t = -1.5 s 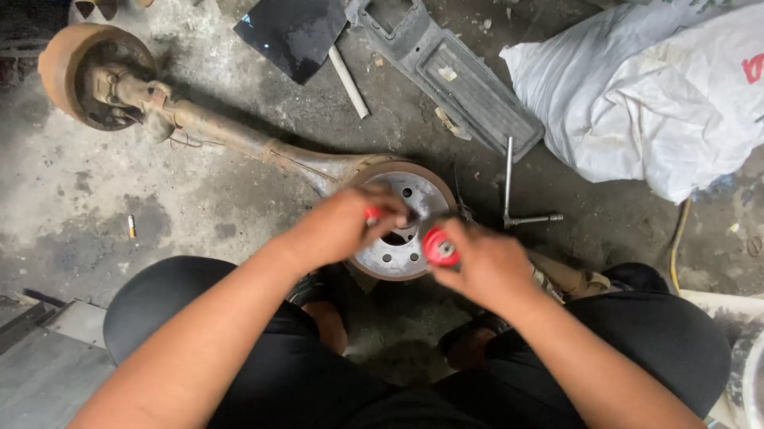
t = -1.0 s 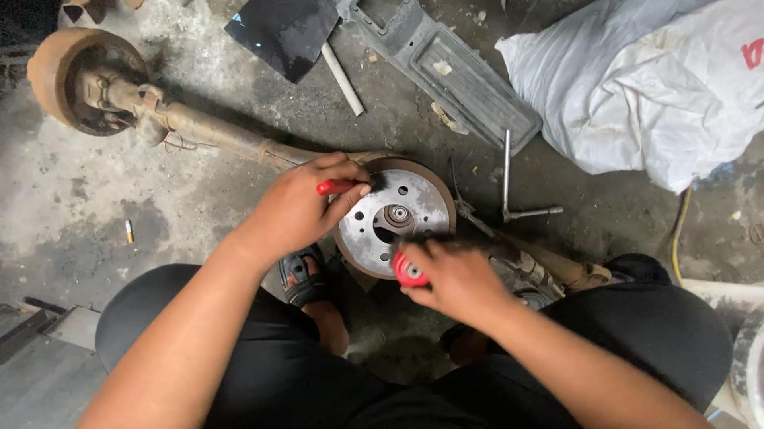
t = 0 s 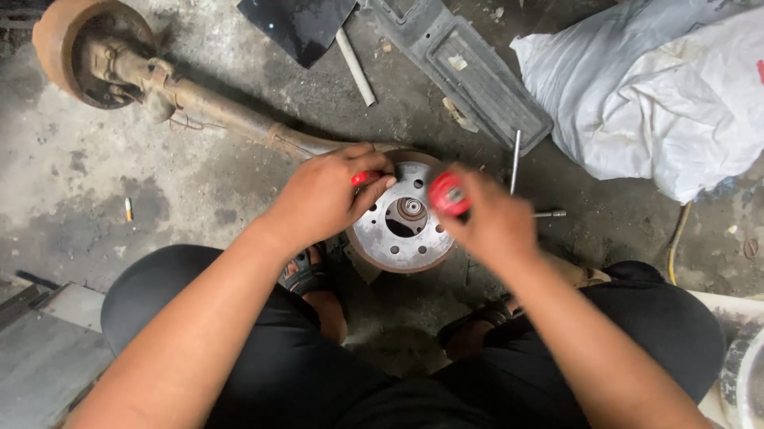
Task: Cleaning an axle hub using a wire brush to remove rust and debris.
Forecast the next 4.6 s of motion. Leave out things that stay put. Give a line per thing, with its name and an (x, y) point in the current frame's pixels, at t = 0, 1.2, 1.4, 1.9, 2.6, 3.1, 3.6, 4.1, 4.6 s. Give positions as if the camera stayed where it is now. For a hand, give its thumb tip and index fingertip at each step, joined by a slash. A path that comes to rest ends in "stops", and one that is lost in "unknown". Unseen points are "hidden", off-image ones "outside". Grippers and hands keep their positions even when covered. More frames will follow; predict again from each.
red wire cup brush: (449, 194) (436, 187) (430, 217) (417, 256) (445, 224) (418, 261) (423, 254) (448, 216) (432, 234)
left hand: (391, 180)/(385, 172) (381, 184)/(385, 172) (381, 184)/(381, 176) (388, 185)/(383, 175) (386, 189)/(384, 181) (397, 196)/(394, 192) (397, 190)/(393, 182) (401, 199)/(401, 191) (389, 187)/(385, 173)
right hand: (435, 216)/(451, 167) (426, 206)/(438, 163) (422, 244)/(434, 203) (412, 283)/(416, 240) (435, 252)/(446, 208) (413, 287)/(419, 247) (421, 282)/(420, 241) (435, 243)/(454, 198) (425, 261)/(435, 219)

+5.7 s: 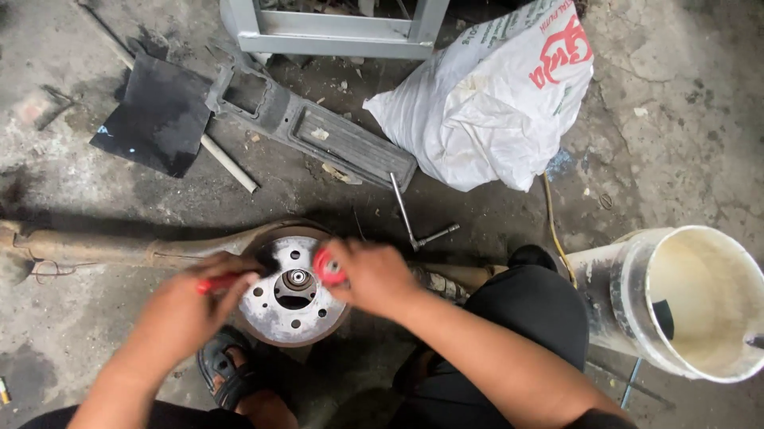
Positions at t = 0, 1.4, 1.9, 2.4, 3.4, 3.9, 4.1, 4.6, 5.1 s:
red wire cup brush: (331, 266) (312, 254) (271, 293) (262, 283) (305, 318) (309, 316) (316, 300) (307, 335) (318, 290)
red-handled brush: (227, 280) (217, 274) (181, 263) (177, 264) (216, 271) (229, 272) (224, 272) (216, 271) (229, 281)
left hand: (255, 284)/(260, 269) (245, 281)/(252, 275) (215, 256)/(215, 251) (212, 258)/(213, 251) (245, 270)/(242, 257) (253, 273)/(253, 262) (250, 274)/(246, 263) (246, 271)/(244, 260) (259, 280)/(264, 267)
right hand: (329, 294)/(329, 250) (300, 277)/(311, 232) (265, 317)/(264, 267) (255, 307)/(258, 264) (309, 347)/(307, 306) (319, 345)/(304, 299) (315, 325)/(314, 282) (311, 364)/(303, 320) (323, 320)/(313, 278)

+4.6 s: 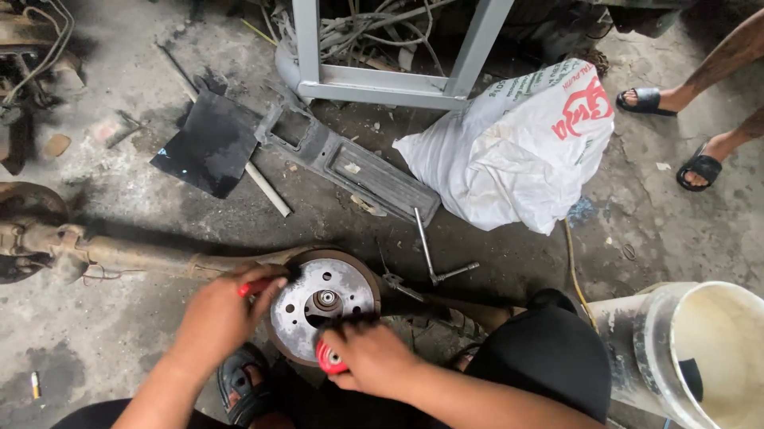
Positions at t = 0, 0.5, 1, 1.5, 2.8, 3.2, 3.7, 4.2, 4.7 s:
red wire cup brush: (332, 355) (346, 312) (360, 287) (344, 307) (338, 277) (334, 276) (315, 298) (322, 285) (327, 275)
red-handled brush: (260, 285) (271, 295) (270, 299) (265, 295) (272, 295) (264, 289) (263, 291) (245, 290) (241, 292)
left hand: (287, 286)/(285, 277) (298, 296)/(302, 285) (298, 303)/(298, 294) (294, 298)/(291, 289) (291, 301)/(292, 287) (288, 295)/(290, 284) (282, 296)/(284, 283) (265, 297)/(260, 282) (261, 298)/(256, 283)
right hand: (334, 384)/(329, 340) (349, 342)/(342, 300) (355, 313)/(363, 270) (342, 330)/(346, 299) (333, 302)/(340, 254) (323, 301)/(334, 253) (304, 322)/(311, 273) (313, 307)/(323, 263) (318, 298)/(328, 252)

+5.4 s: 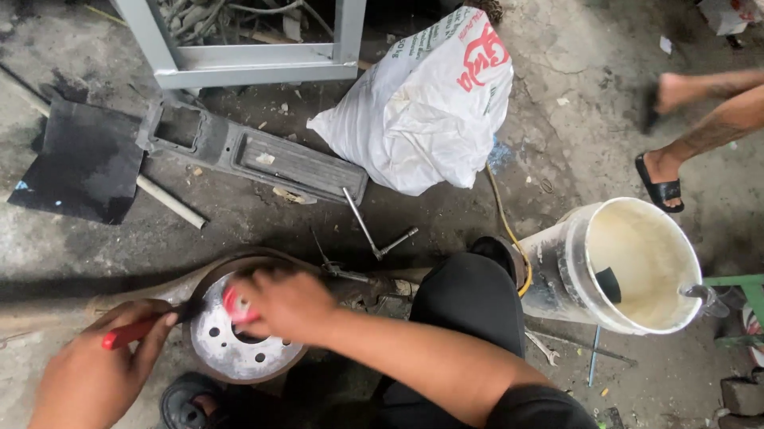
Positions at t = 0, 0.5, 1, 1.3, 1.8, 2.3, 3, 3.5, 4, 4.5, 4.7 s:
red wire cup brush: (240, 303) (239, 304) (227, 343) (234, 320) (227, 351) (244, 295) (277, 283) (638, 141) (335, 286) (250, 291) (246, 336)
red-handled brush: (141, 329) (144, 332) (144, 329) (145, 329) (129, 328) (156, 331) (144, 332) (158, 339) (169, 326) (160, 341) (150, 335)
left hand: (170, 327)/(160, 314) (172, 328)/(165, 317) (173, 327)/(167, 313) (172, 327)/(168, 312) (159, 323)/(150, 312) (184, 332)/(175, 314) (173, 330)/(167, 316) (187, 340)/(183, 322) (196, 330)/(189, 316) (186, 342)/(179, 325) (188, 331)/(180, 318)
right hand: (236, 330)/(235, 287) (236, 335)/(232, 281) (234, 371)/(215, 321) (231, 344)/(223, 296) (229, 378)/(217, 329) (241, 321)/(240, 280) (271, 320)/(262, 284) (618, 135)/(654, 137) (337, 320)/(321, 295) (245, 322)/(250, 271) (244, 350)/(239, 306)

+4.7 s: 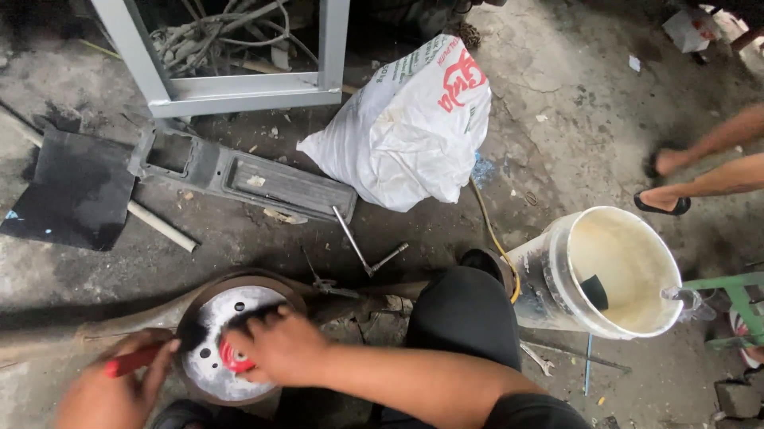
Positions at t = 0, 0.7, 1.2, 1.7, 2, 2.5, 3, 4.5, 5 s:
red wire cup brush: (238, 354) (242, 333) (240, 321) (232, 340) (233, 349) (238, 321) (231, 338) (230, 339) (239, 315)
red-handled brush: (141, 357) (150, 356) (157, 360) (152, 363) (157, 362) (152, 375) (147, 370) (140, 366) (139, 366)
left hand: (180, 351)/(171, 339) (180, 353)/(175, 335) (186, 358)/(180, 336) (183, 358)/(179, 339) (183, 359)/(174, 339) (180, 366)/(174, 349) (173, 362)/(178, 344) stops
right hand: (236, 368)/(231, 324) (239, 360)/(238, 319) (232, 349)/(236, 303) (228, 367)/(225, 322) (240, 374)/(229, 328) (237, 347)/(234, 300) (236, 363)/(224, 317) (234, 366)/(226, 319) (235, 342)/(233, 294)

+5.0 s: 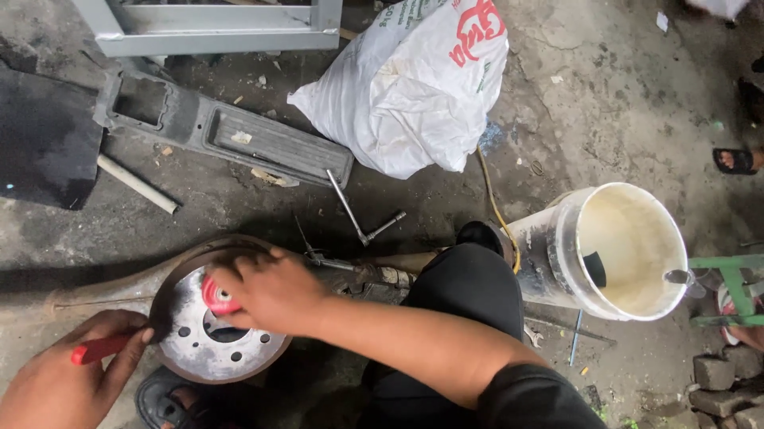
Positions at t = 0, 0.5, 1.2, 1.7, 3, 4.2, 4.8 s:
red wire cup brush: (221, 294) (215, 326) (210, 337) (222, 291) (210, 329) (219, 328) (222, 297)
red-handled brush: (110, 346) (107, 344) (105, 344) (109, 343) (92, 336) (95, 339) (109, 336)
left hand: (145, 341)/(141, 322) (144, 339)/(145, 324) (140, 338)/(141, 322) (144, 338)/(143, 321) (132, 324)/(130, 316) (136, 326)/(134, 317) (144, 330)/(142, 320)
right hand: (216, 324)/(213, 270) (225, 355)/(199, 310) (218, 358)/(200, 320) (220, 322)/(217, 274) (212, 355)/(197, 309) (221, 358)/(207, 312) (218, 330)/(218, 284)

